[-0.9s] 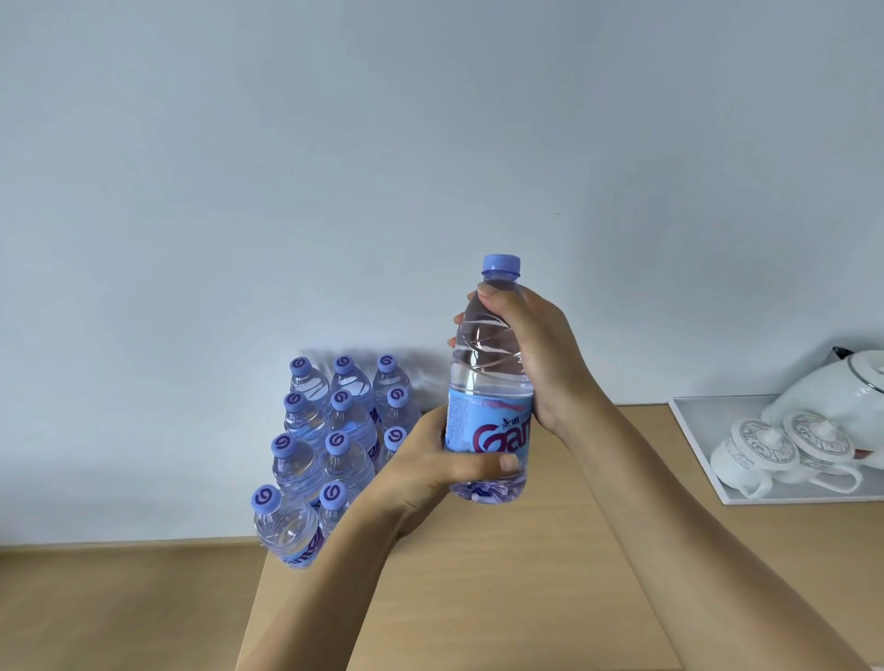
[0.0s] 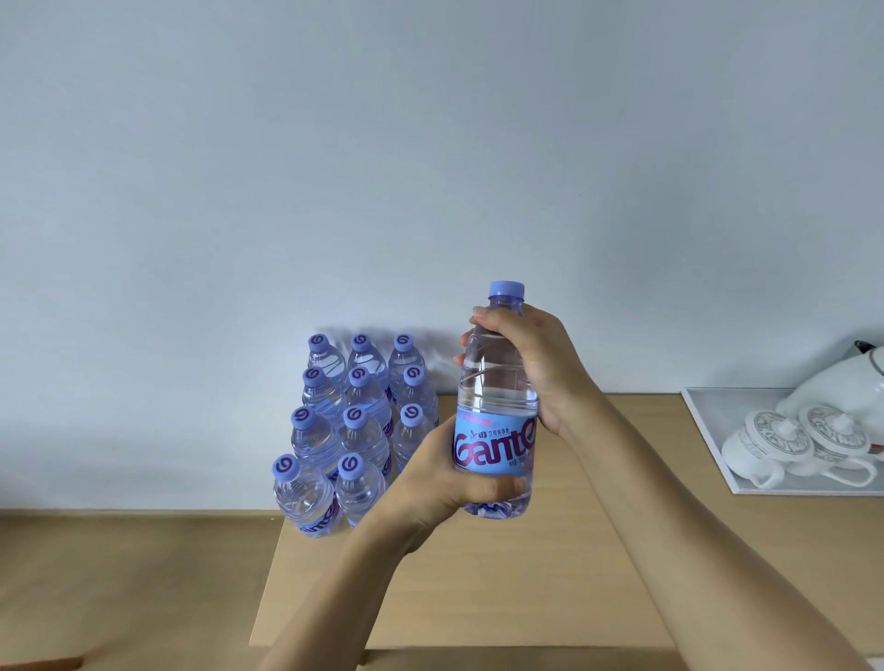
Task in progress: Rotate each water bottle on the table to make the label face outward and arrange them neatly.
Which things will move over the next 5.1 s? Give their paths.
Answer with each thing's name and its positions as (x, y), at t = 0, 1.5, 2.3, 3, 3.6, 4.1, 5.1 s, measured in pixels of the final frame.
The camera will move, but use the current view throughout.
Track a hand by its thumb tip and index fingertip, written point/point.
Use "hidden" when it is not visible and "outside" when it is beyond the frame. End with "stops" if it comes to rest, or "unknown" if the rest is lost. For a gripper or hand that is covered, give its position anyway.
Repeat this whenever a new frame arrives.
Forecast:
clear water bottle with blue cap and label: (497, 404) (424, 518) (421, 491) stops
clear water bottle with blue cap and label: (307, 497) (307, 497) (307, 497) (307, 497) (300, 493) (306, 492) (301, 478)
left hand: (524, 490)/(515, 444) (451, 554)/(419, 511) (439, 520)/(417, 510) (343, 552)/(327, 553) (327, 514)/(300, 485) (336, 516)/(310, 481) (302, 466)/(305, 439)
right hand: (473, 317)/(476, 326) (404, 515)/(407, 491) (407, 492)/(412, 460) (404, 526)/(432, 481) (403, 525)/(423, 487) (396, 526)/(414, 486) (447, 481)/(435, 436)

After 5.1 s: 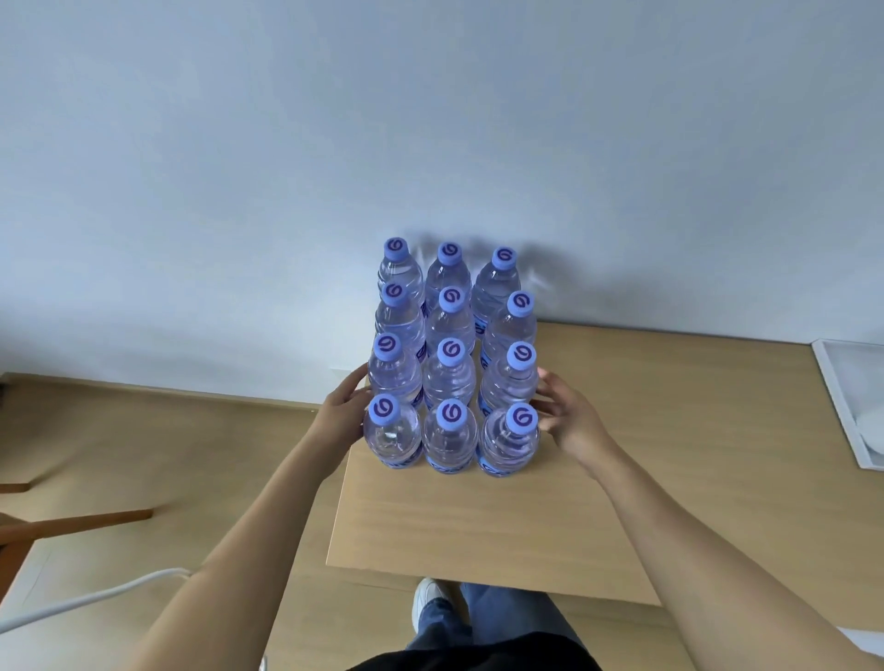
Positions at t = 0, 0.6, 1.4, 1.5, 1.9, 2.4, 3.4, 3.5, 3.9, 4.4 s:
left hand: (378, 397)/(379, 366) (362, 391)/(381, 370) (376, 339)/(386, 321) (378, 339)/(389, 322) (376, 331)/(375, 317) (419, 317)/(422, 296) (514, 440)/(517, 389) (489, 438)/(493, 397) (441, 420)/(465, 407) (428, 416)/(436, 369)
right hand: (541, 427)/(527, 374) (533, 428)/(521, 388) (525, 364)/(521, 327) (526, 365)/(517, 329) (523, 367)/(518, 329) (554, 434)/(534, 403) (479, 481)/(519, 450) (467, 496)/(504, 483) (427, 465)/(448, 477) (410, 482)/(432, 489)

